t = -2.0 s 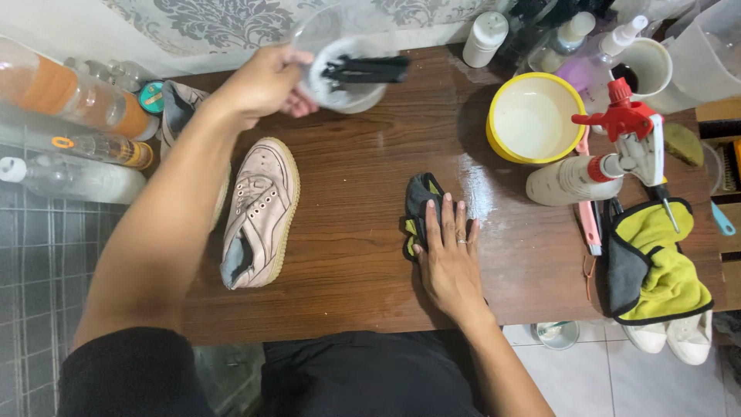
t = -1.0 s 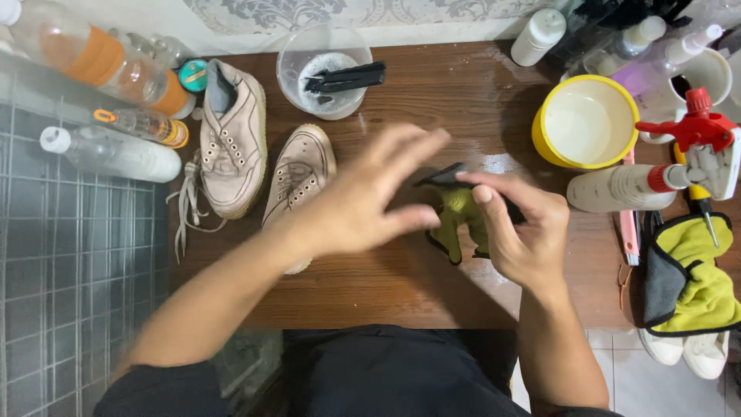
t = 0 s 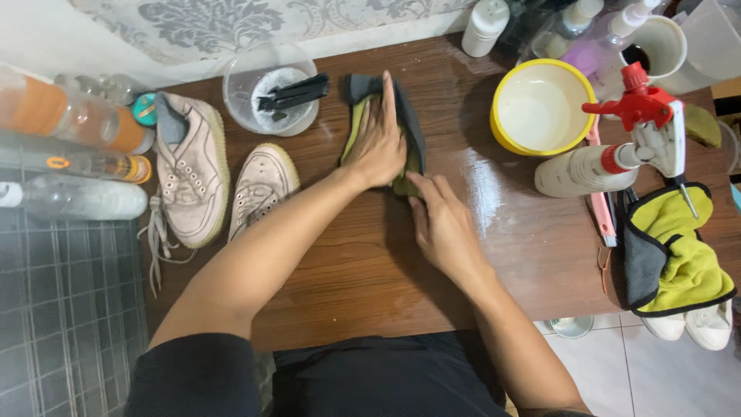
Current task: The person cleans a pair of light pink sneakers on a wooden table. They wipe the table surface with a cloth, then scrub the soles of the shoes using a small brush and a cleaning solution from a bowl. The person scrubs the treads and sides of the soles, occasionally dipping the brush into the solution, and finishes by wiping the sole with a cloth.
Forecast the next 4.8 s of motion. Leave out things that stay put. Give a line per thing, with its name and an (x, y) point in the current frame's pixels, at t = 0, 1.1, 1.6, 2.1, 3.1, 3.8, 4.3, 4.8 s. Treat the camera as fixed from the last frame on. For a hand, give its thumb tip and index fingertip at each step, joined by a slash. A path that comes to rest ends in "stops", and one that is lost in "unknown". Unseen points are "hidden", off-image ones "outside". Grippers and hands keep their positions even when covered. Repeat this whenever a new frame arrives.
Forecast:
green and gray cloth: (382, 130) (441, 142) (445, 211) (410, 232) (412, 239) (401, 164) (405, 180) (394, 166)
left hand: (399, 133)/(386, 75) (464, 140)/(485, 86) (459, 212)/(488, 166) (367, 191)/(364, 142) (355, 153)/(341, 150) (305, 189)/(316, 197) (298, 166)/(319, 147) (344, 219)/(350, 196)
right hand: (415, 201)/(409, 174) (450, 227)/(458, 193) (441, 265)/(437, 243) (401, 305)/(387, 295) (489, 282)/(471, 265) (562, 227)/(533, 202) (527, 171)/(519, 154) (467, 193)/(490, 193)

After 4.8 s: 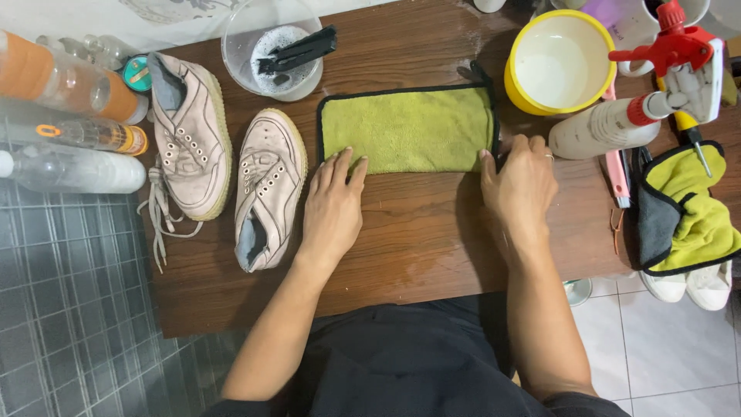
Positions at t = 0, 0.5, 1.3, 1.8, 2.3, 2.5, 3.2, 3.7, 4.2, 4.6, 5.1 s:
green and gray cloth: (408, 131) (370, 123) (358, 133) (395, 78) (477, 133) (482, 155) (377, 207) (502, 166) (566, 211) (568, 216) (560, 208)
left hand: (357, 187)/(363, 163) (319, 180)/(298, 134) (341, 188)/(347, 147) (393, 131)/(375, 73) (463, 183)/(472, 135) (463, 195)/(473, 146) (345, 212)/(338, 180) (456, 244)/(456, 204) (450, 264)/(462, 229) (278, 254)/(280, 231) (297, 252)/(212, 219)
right hand: (482, 158)/(506, 158) (339, 164)/(326, 144) (353, 189)/(333, 171) (397, 119)/(382, 82) (480, 174)/(465, 142) (470, 204)/(465, 168) (370, 259)/(365, 231) (483, 210)/(460, 169) (551, 246)/(528, 205) (574, 244)/(537, 220) (559, 261)/(532, 221)

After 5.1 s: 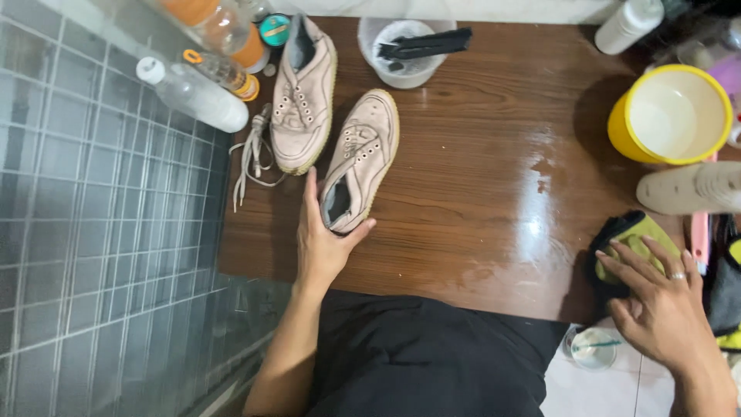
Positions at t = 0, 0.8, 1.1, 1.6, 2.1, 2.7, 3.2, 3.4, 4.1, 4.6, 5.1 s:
light pink sneaker: (360, 162) (432, 174) (442, 168) (435, 172) (433, 175) (435, 174) (433, 175) (434, 178) (436, 179) (428, 181) (423, 177)
left hand: (373, 223)/(311, 169) (355, 168)/(379, 172) (373, 179)/(384, 174) (393, 208)/(399, 143) (294, 157)/(258, 128) (383, 171)/(371, 142) (432, 175)/(427, 155) (424, 176)/(409, 171) (389, 185)/(400, 151) (322, 165)/(257, 117) (314, 158)/(295, 138)
right hand: (618, 305)/(600, 259) (504, 182)/(531, 135) (504, 189)/(543, 141) (476, 206)/(516, 150) (470, 208)/(492, 136) (440, 233)/(493, 178) (439, 201)/(458, 168) (459, 185)/(461, 168) (481, 185)/(479, 166) (437, 257)/(474, 201) (418, 245)/(465, 177)

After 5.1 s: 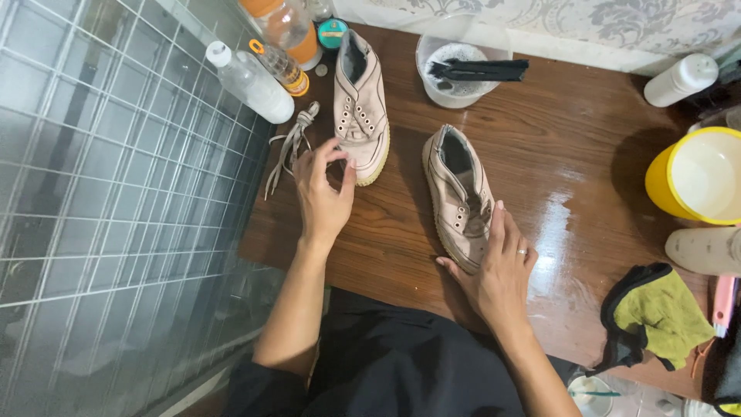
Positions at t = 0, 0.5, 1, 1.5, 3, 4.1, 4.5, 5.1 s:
light pink sneaker: (460, 197) (473, 203) (496, 216) (495, 245) (456, 173) (459, 183) (470, 182) (515, 214)
small black brush: hidden hidden hidden hidden (467, 55) outside (542, 90) (596, 168)
left hand: (354, 162)/(340, 139) (379, 194)/(375, 144) (423, 195)/(406, 154) (449, 240)/(467, 154) (432, 116)/(467, 130) (424, 119)/(462, 127) (438, 121)/(466, 117) (499, 159)/(524, 168)
right hand: (440, 262)/(500, 203) (508, 249)/(494, 212) (563, 266)/(503, 237) (554, 267)/(492, 250) (494, 63)/(495, 66) (511, 4)/outside (556, 97)/(545, 90) (555, 172)/(594, 170)

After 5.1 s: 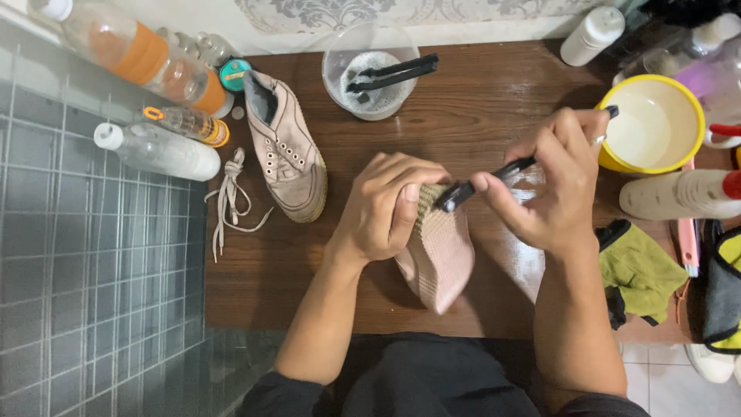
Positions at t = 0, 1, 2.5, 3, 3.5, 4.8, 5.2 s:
light pink sneaker: (438, 247) (441, 263) (440, 248) (437, 245) (430, 239) (419, 249) (425, 243)
light pink sneaker: (286, 146) (286, 146) (286, 146) (286, 146) (286, 146) (294, 168) (284, 223)
small black brush: (515, 166) (487, 167) (479, 176) (466, 172) (518, 120) (501, 112) (501, 112)
left hand: (411, 189)/(445, 184) (398, 194)/(431, 193) (400, 170)/(433, 174) (391, 165)/(424, 169) (382, 159)/(418, 161) (375, 136)/(408, 133) (381, 140)/(413, 140)
right hand: (477, 180)/(516, 166) (459, 179)/(479, 174) (452, 185)/(467, 183) (438, 182)/(451, 178) (512, 121)/(511, 115) (323, 167)/(320, 139) (355, 173)/(331, 180)

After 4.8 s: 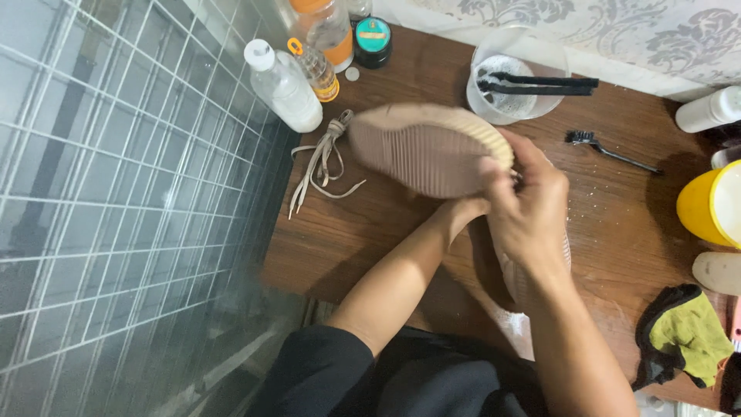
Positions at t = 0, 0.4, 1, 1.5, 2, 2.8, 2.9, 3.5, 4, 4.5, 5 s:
light pink sneaker: (509, 264) (518, 260) (539, 242) (537, 244) (536, 242) (532, 236) (530, 234) (536, 234) (525, 234) stops
light pink sneaker: (428, 151) (429, 204) (397, 180) (412, 165) (413, 165) (409, 189) (410, 188) (410, 190) (418, 192) (421, 192) (417, 144)
left hand: (502, 142)/(530, 148) (507, 148)/(533, 157) (525, 149)/(551, 162) (522, 150)/(552, 169) (522, 149)/(553, 169) (512, 147)/(539, 169) (511, 143)/(539, 168) (510, 145)/(538, 167) (504, 142)/(530, 164) (506, 140)/(537, 161) (509, 141)/(539, 161)
right hand: (487, 159)/(487, 131) (568, 178)/(515, 176) (438, 238)/(451, 204) (432, 234)/(445, 213) (471, 240)/(456, 217) (469, 267)/(452, 230) (467, 269)/(451, 228) (461, 275)/(448, 233) (466, 274)/(445, 237) (472, 274)/(455, 240) (401, 240)/(428, 207)

